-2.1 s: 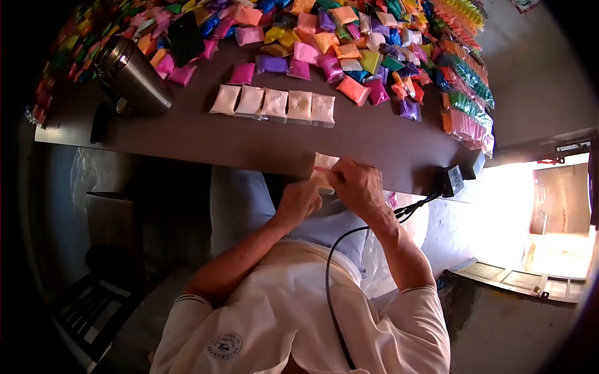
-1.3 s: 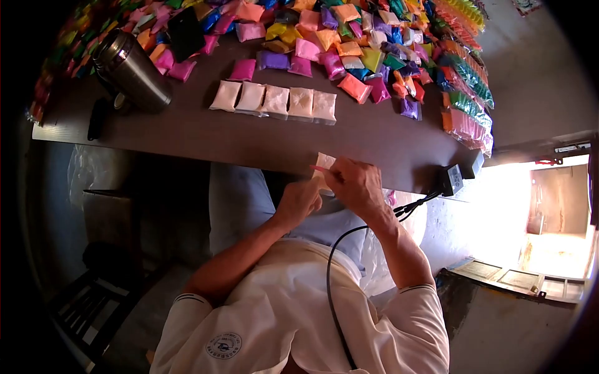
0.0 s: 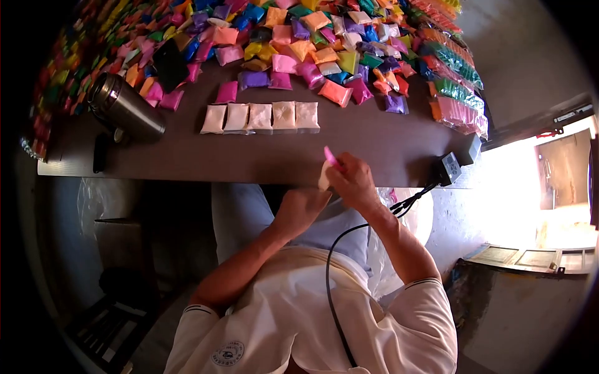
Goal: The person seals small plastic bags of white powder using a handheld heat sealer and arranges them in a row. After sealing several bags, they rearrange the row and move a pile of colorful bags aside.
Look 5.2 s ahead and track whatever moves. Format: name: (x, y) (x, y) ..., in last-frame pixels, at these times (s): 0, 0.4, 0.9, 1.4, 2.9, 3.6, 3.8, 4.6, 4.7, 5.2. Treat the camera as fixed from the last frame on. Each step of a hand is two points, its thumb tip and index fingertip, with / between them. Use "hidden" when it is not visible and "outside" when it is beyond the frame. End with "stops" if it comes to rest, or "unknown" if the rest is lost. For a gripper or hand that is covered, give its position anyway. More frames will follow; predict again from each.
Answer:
small pink plastic tool: (330, 156) (339, 157) (334, 155) (330, 168) (323, 162) (350, 158) (336, 172) (339, 119) (337, 118) (339, 102)
small off-white bag: (325, 175) (322, 169) (323, 168) (317, 173) (318, 172) (322, 175) (322, 172) (331, 124) (331, 124) (327, 120)
left hand: (329, 193)/(317, 208) (318, 182)/(318, 204) (323, 181)/(324, 203) (318, 179)/(322, 202) (320, 182)/(315, 208) (322, 185)/(319, 208) (327, 180)/(320, 208) (303, 183)/(296, 208) (295, 176)/(290, 201) (265, 139)/(264, 164)
right hand: (329, 170)/(339, 170) (337, 163)/(340, 162) (343, 160)/(340, 154) (343, 172)/(344, 170) (333, 163)/(339, 163) (349, 163)/(359, 161) (334, 175)/(340, 167) (342, 123)/(340, 113) (341, 123)/(339, 113) (337, 106)/(338, 100)

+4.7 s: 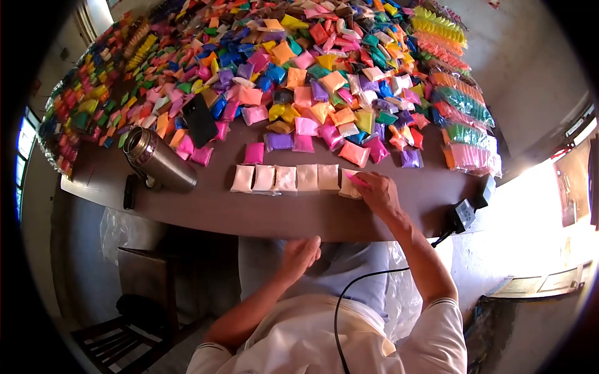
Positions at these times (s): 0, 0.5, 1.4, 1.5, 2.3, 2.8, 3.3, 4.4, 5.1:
small pink plastic tool: (356, 180) (356, 165) hidden hidden (372, 212) (373, 240) (367, 238) (354, 233) (347, 236)
small off-white bag: hidden hidden (242, 81) (242, 82) (343, 210) (350, 236) stops
left hand: (317, 236)/(312, 257) (290, 204)/(289, 225) (297, 214)/(289, 225) (296, 214)/(288, 224) (325, 222)/(312, 237) (348, 244)/(347, 260) (344, 243)/(342, 263) (350, 243)/(340, 264) (348, 243)/(338, 265)
right hand: (359, 184)/(357, 175) (355, 170)/(356, 164) (245, 81)/(252, 79) (249, 84)/(254, 83) (357, 218)/(360, 230) (364, 245)/(360, 254) (375, 239)/(374, 242) (360, 233)/(371, 233) (357, 235)/(362, 236)

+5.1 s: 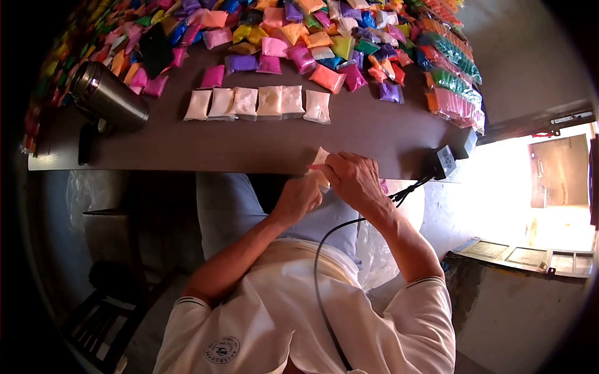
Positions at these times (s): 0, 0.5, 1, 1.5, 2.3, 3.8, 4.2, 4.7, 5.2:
small pink plastic tool: (316, 167) (318, 157) (338, 156) (331, 159) (328, 157) (338, 141) (340, 143) (324, 158) (347, 147)
left hand: (318, 176)/(306, 203) (316, 171)/(308, 197) (316, 176)/(309, 201) (321, 173)/(314, 200) (325, 177)/(314, 202) (317, 179)/(311, 203) (316, 168)/(312, 201) (325, 169)/(318, 196) (324, 170)/(314, 197)
right hand: (329, 168)/(334, 169) (329, 160)/(334, 163) (348, 160)/(354, 165) (336, 159)/(351, 167) (340, 161)/(347, 162) (339, 152)/(339, 148) (345, 154)/(345, 151) (333, 162)/(338, 164) (351, 151)/(359, 156)

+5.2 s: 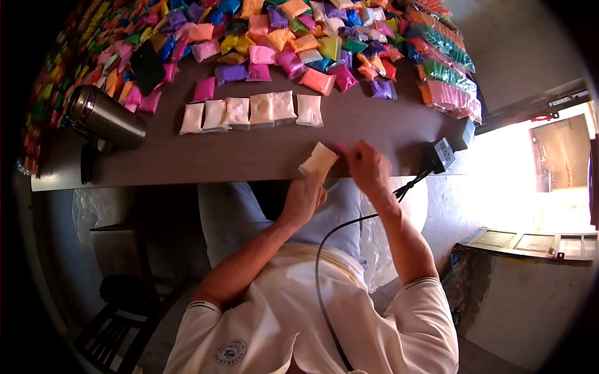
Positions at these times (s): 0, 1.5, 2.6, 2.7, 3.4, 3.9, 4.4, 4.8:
small pink plastic tool: (341, 148) (361, 142) (356, 114) (349, 109) (217, 138) (219, 128) (230, 128) hidden
small off-white bag: (318, 163) (319, 165) (347, 119) (340, 115) (328, 110) stops
small off-white bag: (238, 112) (238, 112) (238, 112) (238, 112) (235, 108) (230, 109) (220, 112) (220, 112)
small off-white bag: (261, 108) (261, 108) (261, 108) (261, 108) (261, 108) (260, 103) (241, 108) (243, 110)
left hand: (319, 173)/(312, 200) (318, 177)/(314, 202) (314, 182)/(308, 208) (301, 183)/(298, 208) (268, 182)/(264, 202) (266, 184)/(268, 203) (269, 185)/(270, 203) (273, 184)/(269, 205)
right hand: (346, 152)/(354, 156) (368, 148)/(373, 152) (354, 120)/(357, 108) (348, 116)/(350, 103) (233, 144)/(225, 132) (230, 138)/(232, 125) (240, 135)/(245, 126) (288, 128)/(294, 120)

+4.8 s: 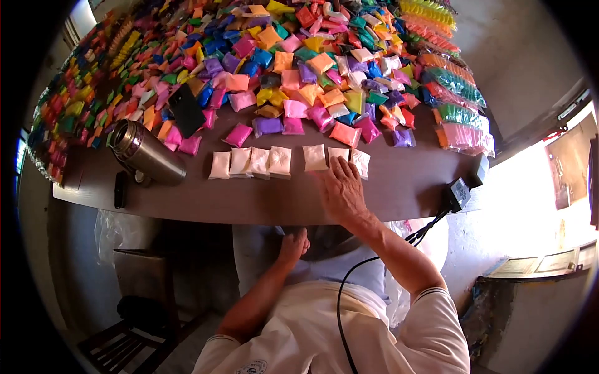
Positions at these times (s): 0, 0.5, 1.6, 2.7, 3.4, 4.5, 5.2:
small pink plastic tool: hidden hidden (355, 75) (362, 224) (355, 211) (353, 211) (364, 201)
small off-white bag: (339, 157) (326, 161) stops
small off-white bag: (343, 65) (343, 65) (344, 65) (348, 216) (351, 216) stops
left hand: (306, 228)/(301, 246) (304, 230)/(303, 245) (306, 229)/(302, 240) (343, 225)/(347, 242) (350, 223)/(344, 247) (355, 225)/(343, 249) (353, 232)/(350, 241)
right hand: (323, 180)/(328, 173) (323, 182)/(328, 177) (353, 75)/(364, 79) (357, 224)/(351, 236) (362, 215)/(369, 213) (363, 209)/(369, 209) (371, 203)/(375, 203)

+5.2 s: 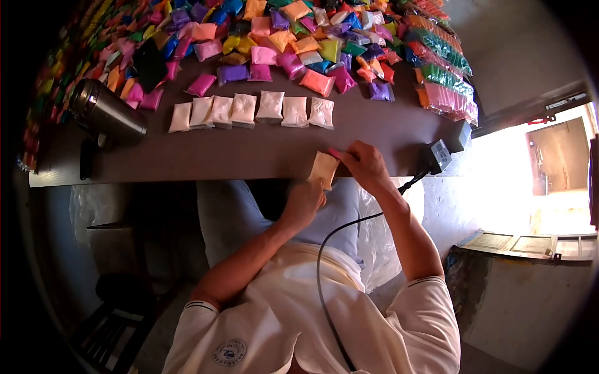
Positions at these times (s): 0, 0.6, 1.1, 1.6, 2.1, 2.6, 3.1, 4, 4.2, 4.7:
small pink plastic tool: (335, 153) (332, 159) (337, 158) (324, 158) (323, 155) (331, 169) (340, 156) (332, 165) (330, 165) (330, 158)
left hand: (324, 187)/(320, 197) (328, 176)/(319, 203) (325, 182)/(319, 203) (328, 183)/(321, 199) (327, 186)/(325, 196) (330, 187)/(321, 203) (324, 191)/(320, 200) (324, 194)/(323, 195) (328, 185)/(315, 208) (330, 191)/(325, 198)
right hand: (344, 155)/(348, 156) (339, 159)/(347, 162) (348, 159)/(351, 160) (336, 154)/(339, 154) (337, 154)/(339, 154) (340, 169)/(348, 167) (349, 160)/(353, 162) (342, 164)/(350, 168) (343, 172)/(350, 175) (341, 161)/(346, 160)

